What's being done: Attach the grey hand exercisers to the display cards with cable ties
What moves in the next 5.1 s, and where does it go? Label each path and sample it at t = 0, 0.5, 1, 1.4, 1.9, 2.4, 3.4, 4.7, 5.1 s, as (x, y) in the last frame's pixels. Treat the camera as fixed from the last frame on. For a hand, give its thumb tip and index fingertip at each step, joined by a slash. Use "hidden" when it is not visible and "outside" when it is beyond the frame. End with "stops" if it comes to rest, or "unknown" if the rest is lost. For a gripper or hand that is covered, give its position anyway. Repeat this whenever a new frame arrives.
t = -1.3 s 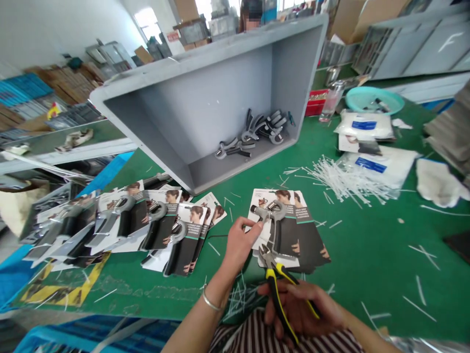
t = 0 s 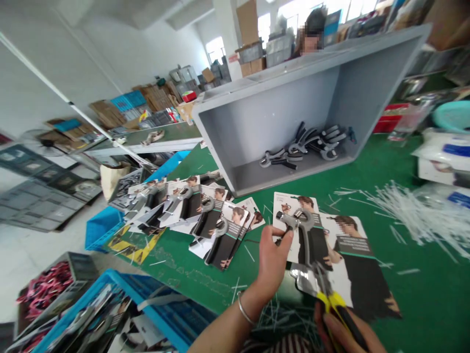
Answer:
yellow-handled cutting pliers: (332, 304) (440, 321) outside stops
grey hand exerciser on display card: (300, 232) (228, 222) (159, 212) stops
stack of display cards: (352, 267) (352, 267) (352, 267) (345, 261) (337, 261) (341, 263) (339, 263) (343, 258) (343, 258)
printed display card: (352, 263) (352, 263) (352, 263) (346, 255) (338, 253) (341, 255) (338, 255) (329, 250) (329, 250)
white cable tie: hidden hidden hidden hidden hidden hidden hidden outside (353, 295)
right hand: (326, 318)/(317, 312) (438, 350)/(453, 331) (400, 221)/(395, 218) (383, 212)/(385, 208) (375, 244)/(358, 230) (389, 249)/(377, 234) (383, 315)/(365, 283) outside (354, 270)/(353, 281)

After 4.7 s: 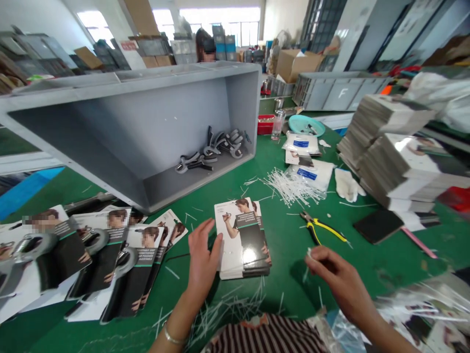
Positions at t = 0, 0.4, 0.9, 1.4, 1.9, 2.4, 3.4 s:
printed display card: (240, 236) (240, 236) (240, 236) (240, 236) (229, 230) (227, 274) (229, 301)
white cable tie: (307, 266) (246, 263) (217, 256) (244, 244) (247, 242) (240, 242) (233, 266)
left hand: (222, 235)/(218, 221) (247, 265)/(248, 269) (221, 250)/(221, 255) (223, 242)/(214, 232) (216, 236)/(217, 228) (209, 268)/(214, 255) (216, 288)/(220, 282)
right hand: (307, 263)/(311, 269) (244, 244)/(247, 252) (249, 268)/(254, 275) (240, 252)/(244, 261) (245, 245)/(244, 252) (240, 239)/(241, 243) (227, 276)/(225, 280)

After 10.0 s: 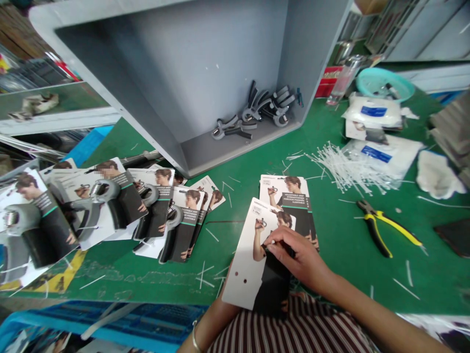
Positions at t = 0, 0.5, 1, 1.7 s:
printed display card: hidden hidden (260, 255) (267, 247)

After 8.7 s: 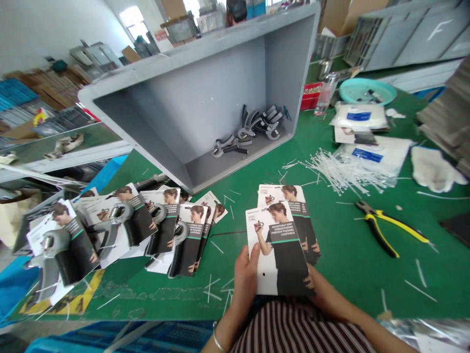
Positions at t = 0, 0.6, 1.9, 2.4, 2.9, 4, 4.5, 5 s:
printed display card: (277, 250) (272, 245) (271, 244) (271, 244) (267, 240) (258, 217) (284, 245) (279, 253)
white cable tie: hidden hidden hidden hidden hidden (314, 179) (288, 194) (281, 220)
left hand: (258, 244)/(263, 247) (254, 240)/(259, 242) (254, 237)/(256, 236) (254, 238)/(256, 236) (253, 246)/(249, 241) (234, 221)/(234, 220) (248, 226)/(252, 231) (253, 225)/(259, 231)

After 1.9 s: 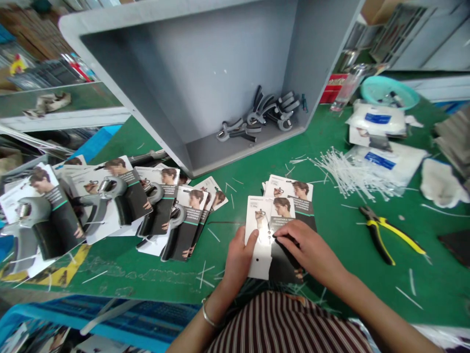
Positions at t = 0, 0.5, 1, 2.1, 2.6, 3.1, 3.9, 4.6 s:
printed display card: (273, 239) (273, 239) (270, 235) (264, 211) (290, 243) (284, 251) (291, 271) (290, 276)
white cable tie: hidden hidden hidden (328, 178) (302, 190) (292, 217) (288, 229) (283, 229)
left hand: (256, 231)/(258, 229) (256, 232)/(258, 229) (256, 240)/(250, 234) (239, 212)/(238, 210) (254, 219)/(256, 224) (260, 219)/(263, 225) (258, 220)/(266, 232) (268, 249)/(270, 242)
right hand: (281, 237)/(277, 238) (270, 249)/(268, 242) (267, 243)/(269, 246) (329, 175)/(328, 182) (300, 192)/(301, 199) (286, 217)/(281, 215) (276, 236)/(276, 239) (276, 236)/(276, 238)

